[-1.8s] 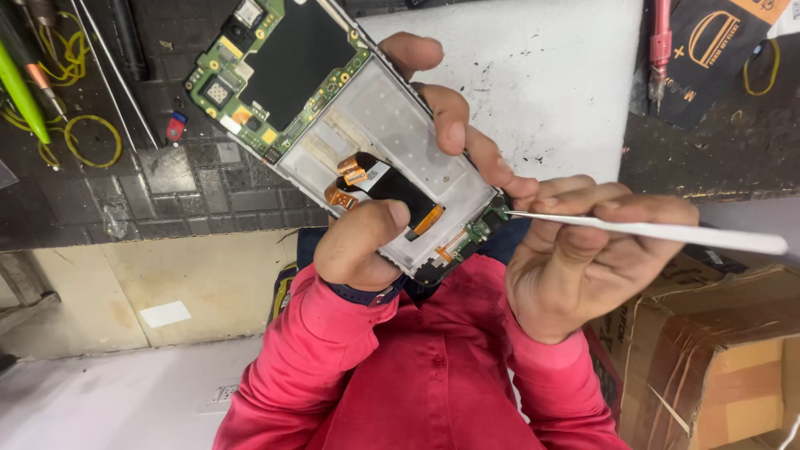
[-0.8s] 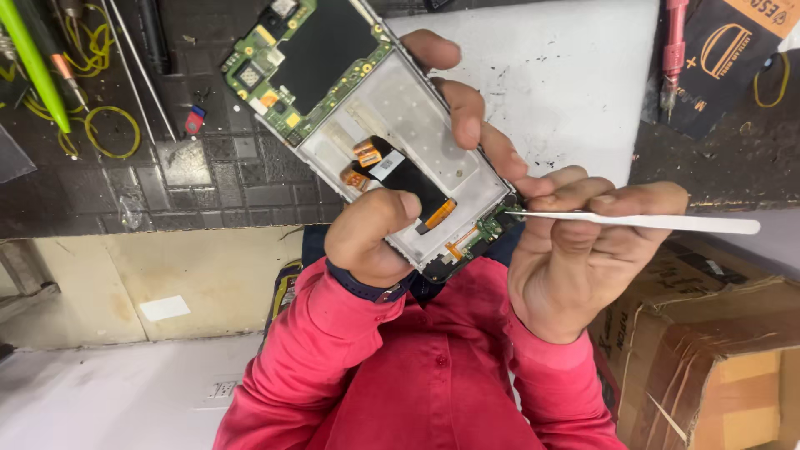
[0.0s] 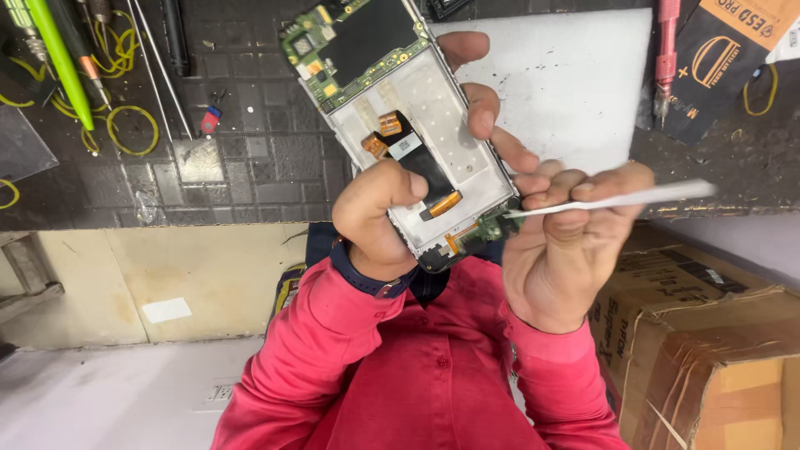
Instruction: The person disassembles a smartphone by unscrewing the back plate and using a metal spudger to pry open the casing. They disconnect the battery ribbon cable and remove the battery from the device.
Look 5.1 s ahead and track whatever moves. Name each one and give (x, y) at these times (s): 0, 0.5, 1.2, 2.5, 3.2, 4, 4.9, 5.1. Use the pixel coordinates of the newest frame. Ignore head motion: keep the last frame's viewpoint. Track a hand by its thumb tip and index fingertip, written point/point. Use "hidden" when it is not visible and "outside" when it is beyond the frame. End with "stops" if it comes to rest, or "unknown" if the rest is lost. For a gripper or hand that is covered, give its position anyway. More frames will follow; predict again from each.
smartphone frame with motherboard: (399, 122) (394, 124) (394, 121) (435, 127) (492, 126) (454, 151) (444, 142) (444, 144)
phone display panel with flex cable: hidden hidden hidden (370, 134) (382, 122) (368, 148) (373, 175) (379, 179)
metal tweezers: (612, 201) (684, 192) (520, 279) hidden (547, 324) (560, 227) (565, 167) (566, 155)
small green circuit board: (495, 225) (497, 210) hidden (565, 94) stops
left hand: (403, 198)/(468, 55) (403, 194)/(447, 47) (419, 200)/(465, 45) (414, 191)/(455, 44) (439, 173)/(431, 66) (452, 213)/(440, 57) (425, 208)/(437, 38) (435, 223)/(428, 48)
right hand: (574, 211)/(582, 199) (658, 197)/(635, 192) (503, 252)/(496, 227) (462, 245)/(524, 134) (515, 204)/(549, 198) (494, 195)/(520, 132) (486, 300)/(584, 144) (481, 284)/(559, 144)

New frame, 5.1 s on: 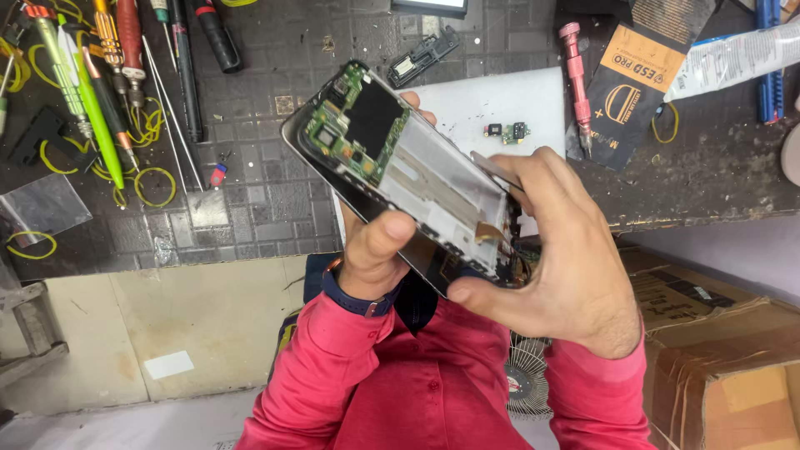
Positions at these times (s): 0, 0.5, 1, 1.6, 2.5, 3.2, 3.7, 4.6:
smartphone frame with motherboard: (406, 171) (578, 122) (639, 89) (658, 46) (620, 94) (657, 97) (633, 137) (649, 81)
phone display panel with flex cable: (360, 200) (372, 184) (365, 175) (473, 105) hidden hidden hidden hidden
metal tweezers: (498, 171) (644, 145) (656, 122) (669, 99) hidden hidden hidden hidden
left hand: (400, 222)/(390, 107) (401, 225)/(407, 102) (338, 175)/(400, 89) (418, 93)/outside outside unknown
right hand: (449, 280)/(492, 164) (552, 260)/(584, 151) (606, 228)/(610, 121) (616, 177)/(597, 92) (586, 193)/(571, 106) (618, 202)/(598, 113) (603, 197)/(575, 123) (605, 185)/(597, 106)

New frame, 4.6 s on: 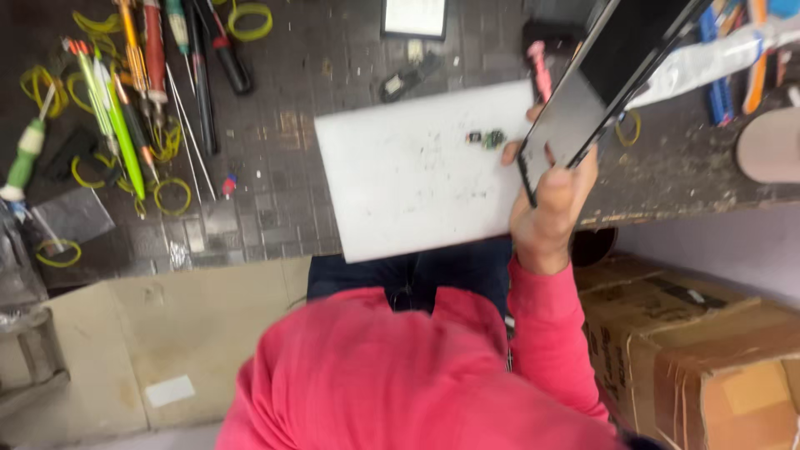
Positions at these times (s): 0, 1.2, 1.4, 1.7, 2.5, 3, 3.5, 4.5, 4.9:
smartphone frame with motherboard: (594, 81) (404, 179) (416, 176) (411, 174) (413, 169) (436, 186) (451, 196) (427, 157) (426, 155)
metal tweezers: hidden (613, 137) (616, 136) hidden hidden (506, 180) (513, 193) (526, 220) (520, 228)
left hand: (662, 373)/(665, 298) (391, 158)/(382, 142) (410, 158)/(399, 145) (404, 155)/(391, 144) (393, 149)/(392, 141) (416, 175)/(414, 162) (429, 192)/(423, 181) (429, 149)/(402, 127) (428, 148)/(402, 126)
right hand: (563, 174)/(556, 108) (567, 141)/(556, 138) (558, 135)/(562, 126) (504, 147)/(514, 118) (514, 106)/(539, 82) (472, 192)/(490, 171) (527, 196)/(522, 199) (498, 207)/(520, 201) (490, 212)/(512, 209)

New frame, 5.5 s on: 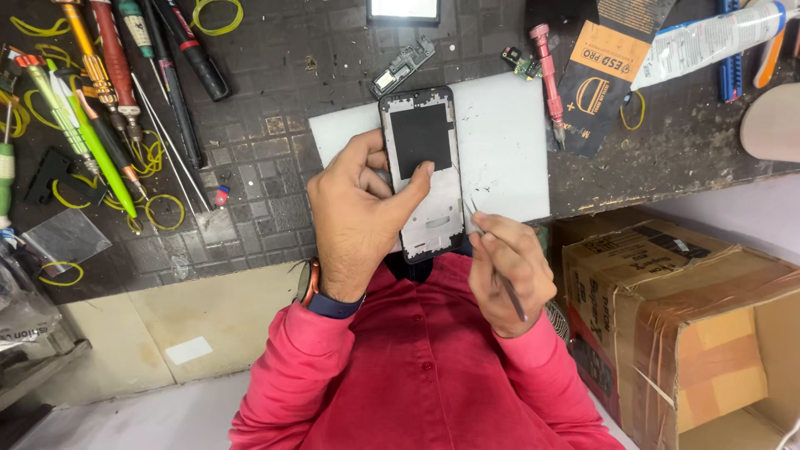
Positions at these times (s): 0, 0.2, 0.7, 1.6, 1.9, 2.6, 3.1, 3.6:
metal tweezers: (499, 262) (499, 257) (497, 258) (485, 200) (479, 205) (534, 200) (493, 199) (470, 184)
left hand: (426, 168)/(398, 136) (425, 167)/(398, 137) (425, 169)/(399, 136) (423, 177)/(389, 154) (423, 180)/(388, 156) (423, 173)/(391, 142) (428, 181)/(390, 163) (426, 178)/(388, 159)
right hand: (475, 229)/(495, 236) (477, 225)/(494, 233) (478, 226)/(493, 233) (469, 201)/(485, 190) (470, 195)/(479, 190) (527, 202)/(522, 183) (464, 201)/(482, 183) (472, 196)/(478, 186)

